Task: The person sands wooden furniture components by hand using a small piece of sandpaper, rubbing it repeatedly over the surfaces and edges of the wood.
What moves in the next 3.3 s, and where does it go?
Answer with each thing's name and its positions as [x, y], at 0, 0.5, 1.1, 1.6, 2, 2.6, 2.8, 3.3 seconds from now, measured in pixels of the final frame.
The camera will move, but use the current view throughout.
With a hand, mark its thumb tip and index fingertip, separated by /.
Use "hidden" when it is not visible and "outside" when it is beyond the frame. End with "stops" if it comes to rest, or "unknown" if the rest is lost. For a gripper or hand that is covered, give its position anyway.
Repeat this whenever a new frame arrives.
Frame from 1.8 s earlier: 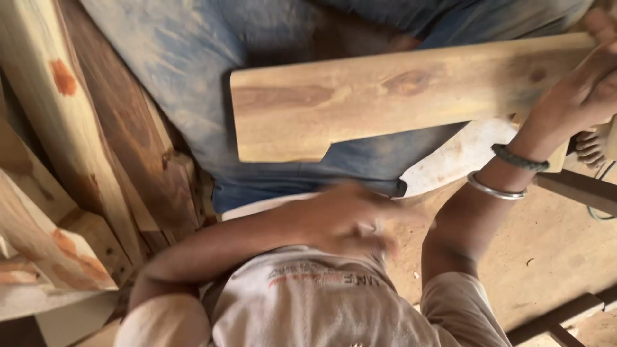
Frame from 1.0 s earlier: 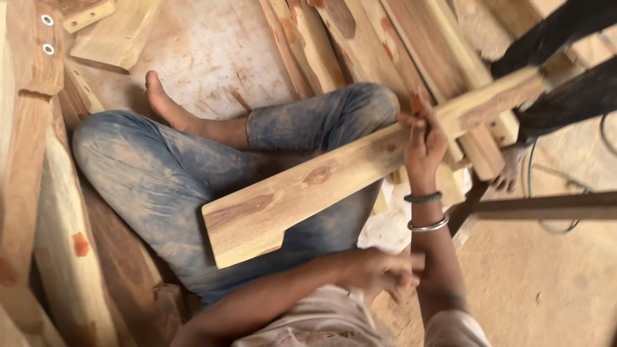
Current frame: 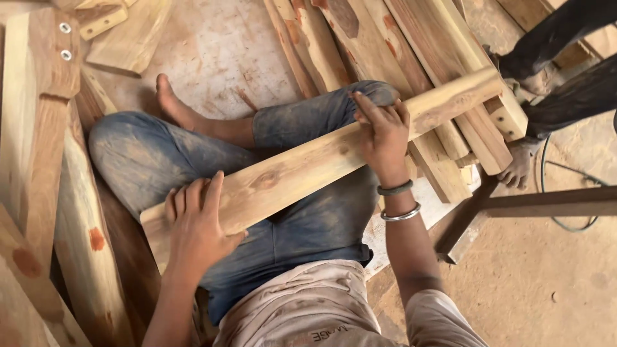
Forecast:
long notched wooden plank: [316, 163] [323, 152] [326, 168] [348, 153] [327, 156] [329, 148] [331, 155] [334, 158]
small red-brown and black sandpaper piece: [450, 120] [466, 148] [487, 187] [551, 220] [527, 218] [512, 218] [500, 217] [492, 200]
left hand: [247, 232]/[217, 169] [218, 193]/[148, 177] [439, 181]/[437, 146] [369, 177]/[330, 123] [491, 138]/[455, 119] [495, 103]/[500, 56] [477, 180]/[487, 142] [429, 145]/[438, 78]
right hand: [373, 119]/[364, 92] [470, 168]/[450, 155] [492, 215]/[492, 186] [544, 238]/[558, 216] [524, 234]/[530, 214] [511, 234]/[510, 217] [500, 227]/[497, 209] [491, 218]/[495, 202]

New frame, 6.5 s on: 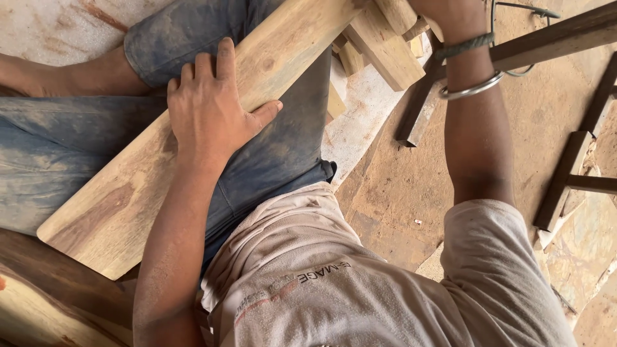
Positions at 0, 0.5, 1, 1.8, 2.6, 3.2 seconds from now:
small red-brown and black sandpaper piece: hidden hidden hidden [396, 35] [356, 52] hidden
left hand: [275, 107]/[223, 41] [272, 104]/[222, 36] [276, 109]/[230, 45] [270, 110]/[220, 49] [214, 170]/[145, 129] [157, 224]/[89, 203]

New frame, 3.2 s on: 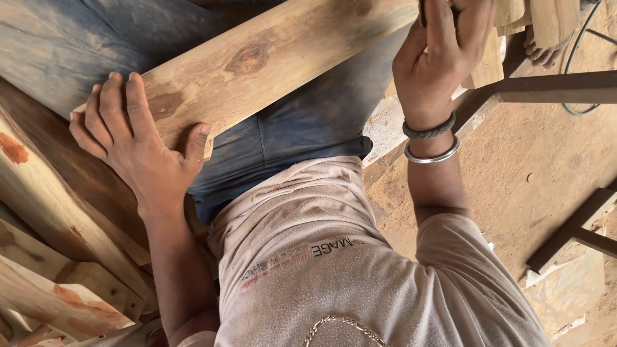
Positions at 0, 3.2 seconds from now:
right hand: [428, 8]/outside [397, 14]/[388, 6]

